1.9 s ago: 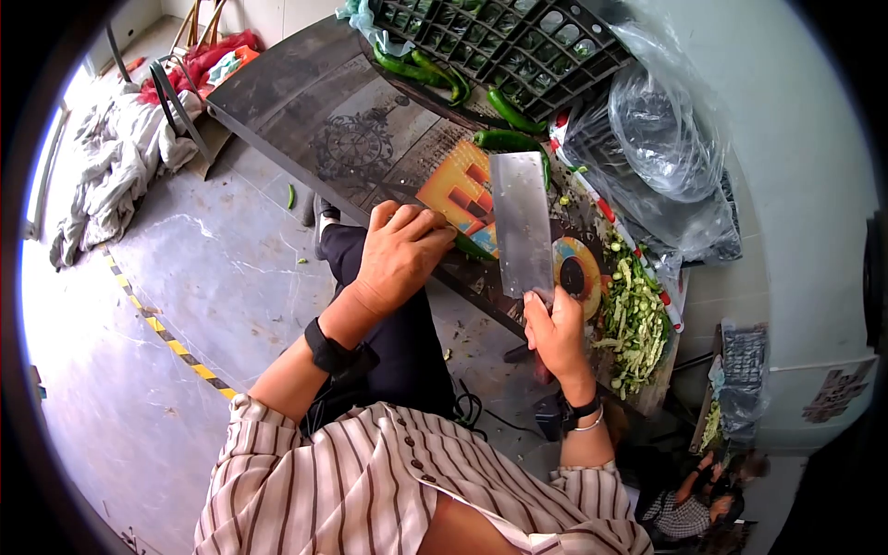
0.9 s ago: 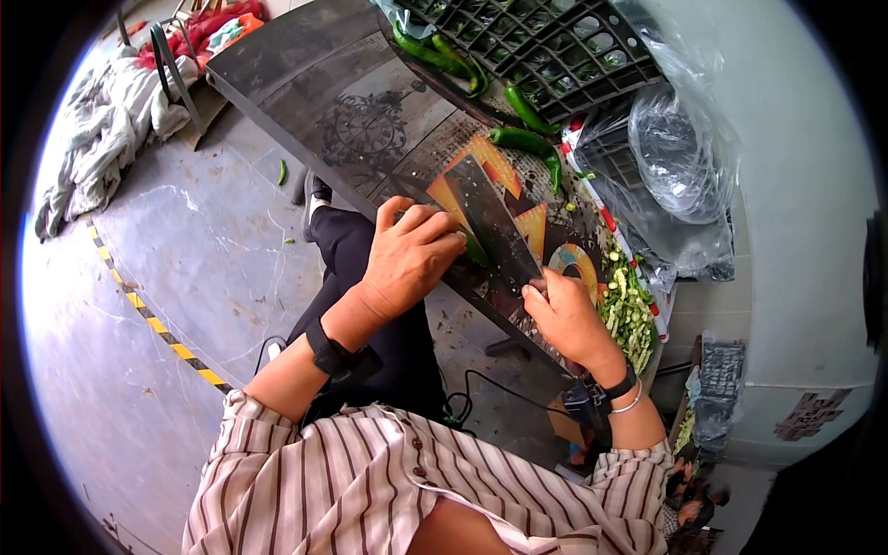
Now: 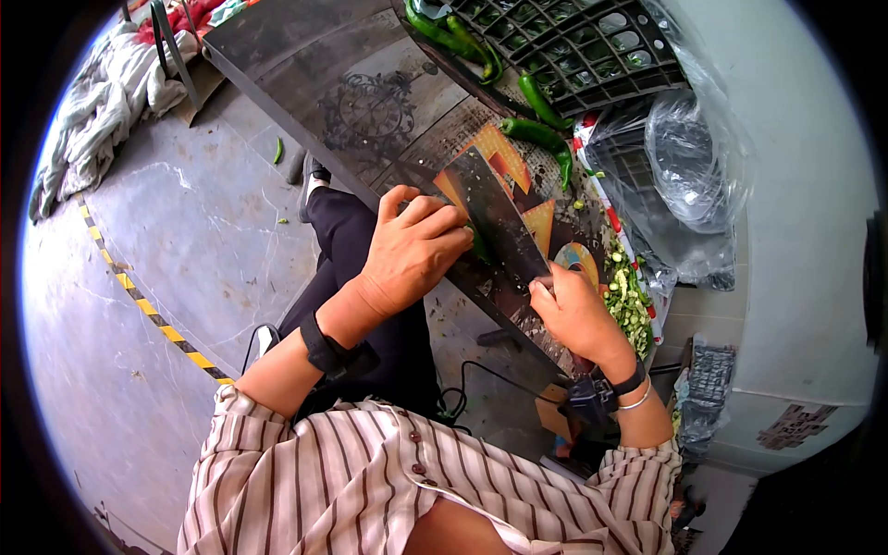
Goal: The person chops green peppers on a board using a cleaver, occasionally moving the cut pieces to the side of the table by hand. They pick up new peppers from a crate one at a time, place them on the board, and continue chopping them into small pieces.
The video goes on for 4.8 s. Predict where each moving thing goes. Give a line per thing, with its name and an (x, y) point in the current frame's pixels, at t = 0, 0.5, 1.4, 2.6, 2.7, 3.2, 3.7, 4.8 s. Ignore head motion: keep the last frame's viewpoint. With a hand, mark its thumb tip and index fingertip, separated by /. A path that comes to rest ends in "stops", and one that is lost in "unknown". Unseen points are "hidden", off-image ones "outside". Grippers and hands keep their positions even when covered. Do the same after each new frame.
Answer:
steel cleaver with red handle: (501, 228) (513, 208) (503, 223) (490, 197) (496, 191) (504, 215) (484, 180) (492, 211)
right hand: (532, 281)/(538, 284) (531, 268)/(536, 274) (527, 284)/(533, 289) (512, 254)/(523, 262) (512, 250)/(522, 261) (526, 277)/(533, 286) (503, 238)/(511, 253) (518, 275)/(529, 283)

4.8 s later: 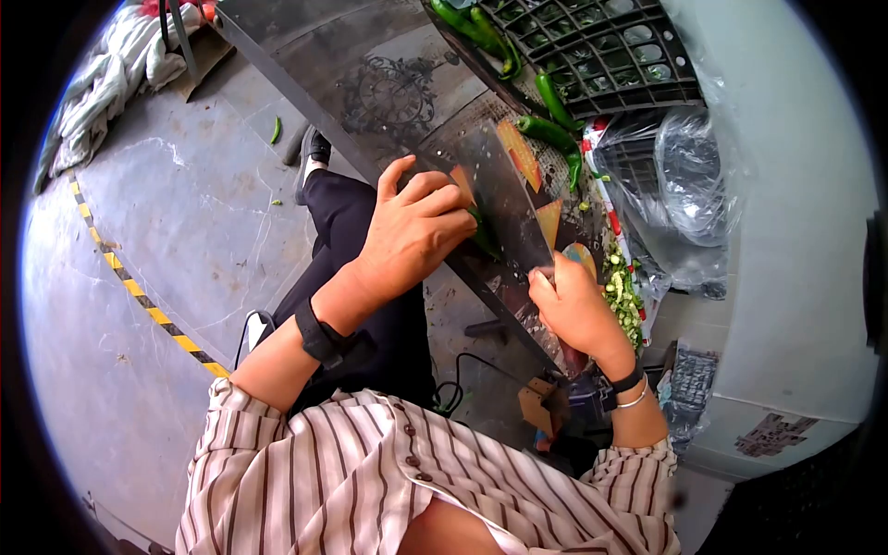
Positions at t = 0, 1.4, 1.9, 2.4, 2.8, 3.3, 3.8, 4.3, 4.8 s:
steel cleaver with red handle: (506, 208) (513, 211) (505, 204) (525, 184) (504, 206) (497, 202) (482, 176) (508, 195) (505, 205)
left hand: (461, 228)/(467, 221) (463, 229)/(467, 222) (463, 230)/(468, 222) (462, 228)/(468, 223) (464, 229)/(470, 223) (455, 217)/(461, 206) stops
right hand: (529, 273)/(538, 282) (528, 278)/(532, 292) (523, 273)/(528, 287) (531, 247)/(536, 262) (513, 272)/(520, 285) (517, 270)/(524, 274) (504, 243)/(511, 249) (524, 264)/(530, 282) (521, 266)/(526, 282)

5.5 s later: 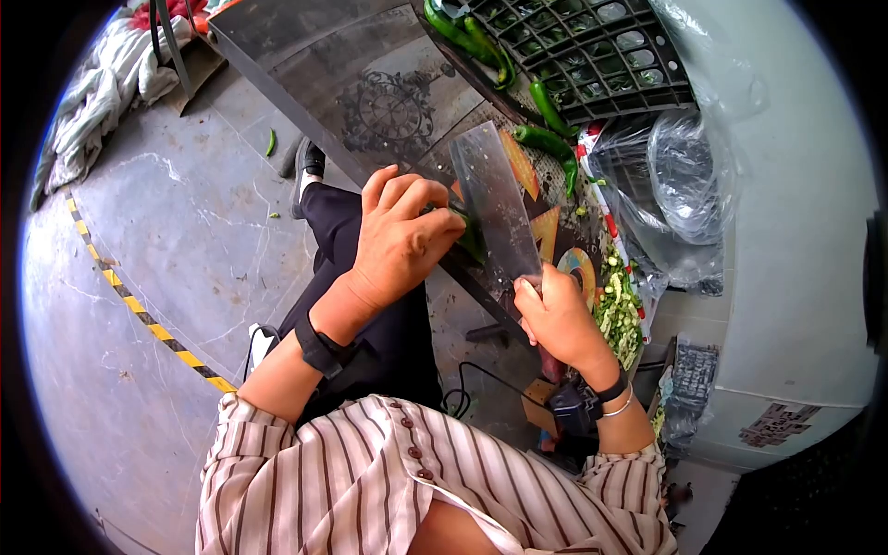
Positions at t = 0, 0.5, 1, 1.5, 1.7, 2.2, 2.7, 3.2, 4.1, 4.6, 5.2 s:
steel cleaver with red handle: (498, 211) (477, 172) (499, 206) (489, 201) (488, 174) (497, 206) (522, 195) (497, 214) (493, 207) (484, 199) (499, 218)
right hand: (514, 280)/(522, 291) (499, 237)/(508, 246) (516, 277)/(524, 288) (506, 266)/(517, 279) (502, 235)/(508, 251) (511, 273)/(517, 288) (529, 263)/(534, 281) (512, 279)/(519, 294) (508, 281)/(516, 291) (510, 263)/(521, 279) (513, 281)/(518, 292)

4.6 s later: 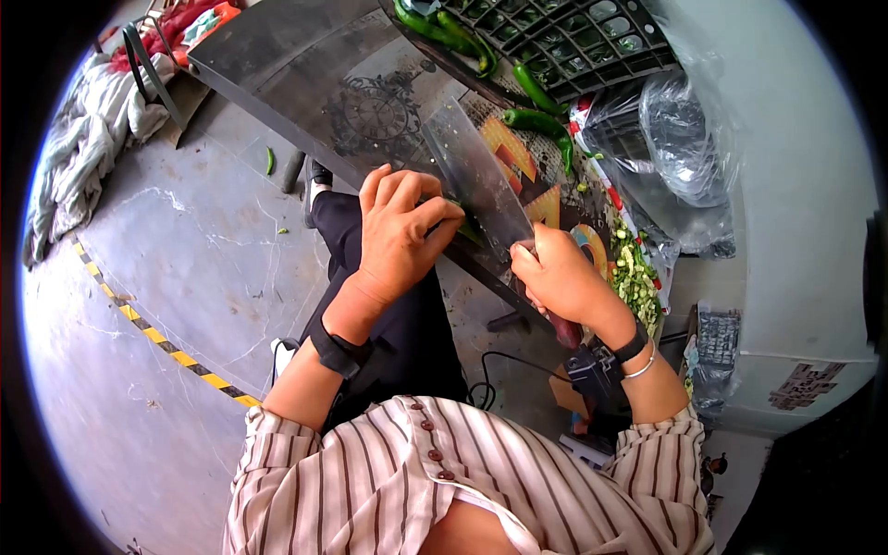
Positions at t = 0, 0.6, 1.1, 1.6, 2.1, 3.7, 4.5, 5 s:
steel cleaver with red handle: (480, 186) (498, 202) (490, 191) (488, 193) (488, 192) (484, 185) (482, 184) (469, 151)
right hand: (514, 246)/(527, 260) (520, 263)/(527, 273) (515, 259)/(529, 272) (513, 262)/(523, 276) (511, 260)/(521, 270) (508, 252)/(518, 264) (506, 251)/(517, 265) (493, 211)/(500, 225)

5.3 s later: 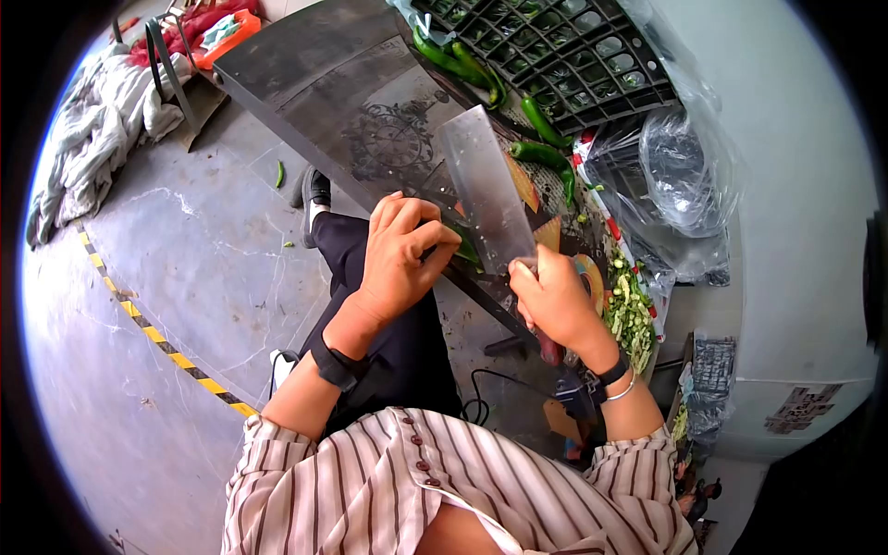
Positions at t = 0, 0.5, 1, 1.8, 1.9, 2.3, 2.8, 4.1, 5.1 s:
steel cleaver with red handle: (490, 198) (480, 204) (464, 181) (472, 200) (470, 202) (464, 187) (482, 197) (549, 223) (571, 305)
green pepper: (461, 241) (453, 240) (451, 240) (449, 235) (446, 236) (448, 239) (452, 238) (461, 233) (467, 211)
left hand: (450, 244)/(451, 237) (448, 258)/(453, 238) (446, 253)/(448, 239) (447, 255)/(451, 241) (446, 254)/(449, 240) (446, 252)/(449, 240) (446, 250)/(451, 239) (444, 246)/(448, 229) (430, 157)/(443, 135)
right hand: (512, 262)/(520, 278) (505, 266)/(517, 284) (488, 239)/(501, 254) (500, 264)/(512, 276) (500, 264)/(512, 276) (491, 246)/(498, 254) (509, 263)/(517, 272) (545, 280)/(544, 295) (564, 342)/(561, 352)

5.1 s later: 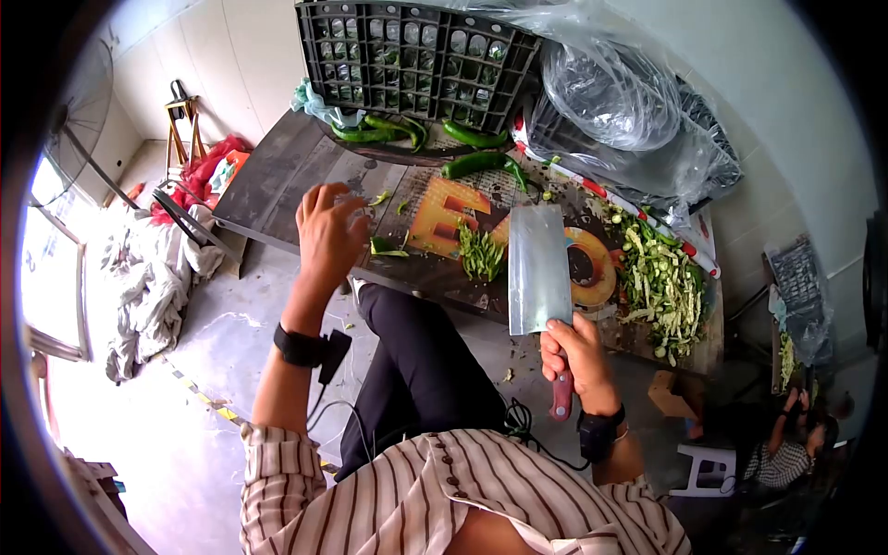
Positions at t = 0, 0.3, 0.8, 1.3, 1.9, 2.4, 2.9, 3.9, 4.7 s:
steel cleaver with red handle: (540, 280) (541, 305) (530, 307) (541, 298) (510, 275) (545, 269) (544, 292) (505, 291) (511, 283)
small bunch of green pepper slices: (480, 251) (480, 251) (480, 251) (480, 251) (480, 251) (480, 251) (480, 251) (471, 263) (503, 267)
left hand: (360, 217)/(360, 197) (369, 194)/(370, 191) (475, 247)/(497, 198) (494, 256)/(513, 199) (480, 254)/(492, 211) (470, 222)/(467, 186) (458, 266)/(454, 212) (448, 252)/(464, 224) (441, 261)/(441, 233)
right hand: (547, 319)/(552, 330) (546, 340)/(548, 348) (535, 343)/(537, 351) (544, 339)/(546, 348) (525, 330)/(528, 347) (554, 320)/(549, 334) (550, 332)/(548, 344) (508, 327)/(506, 334) (516, 318)/(513, 328)

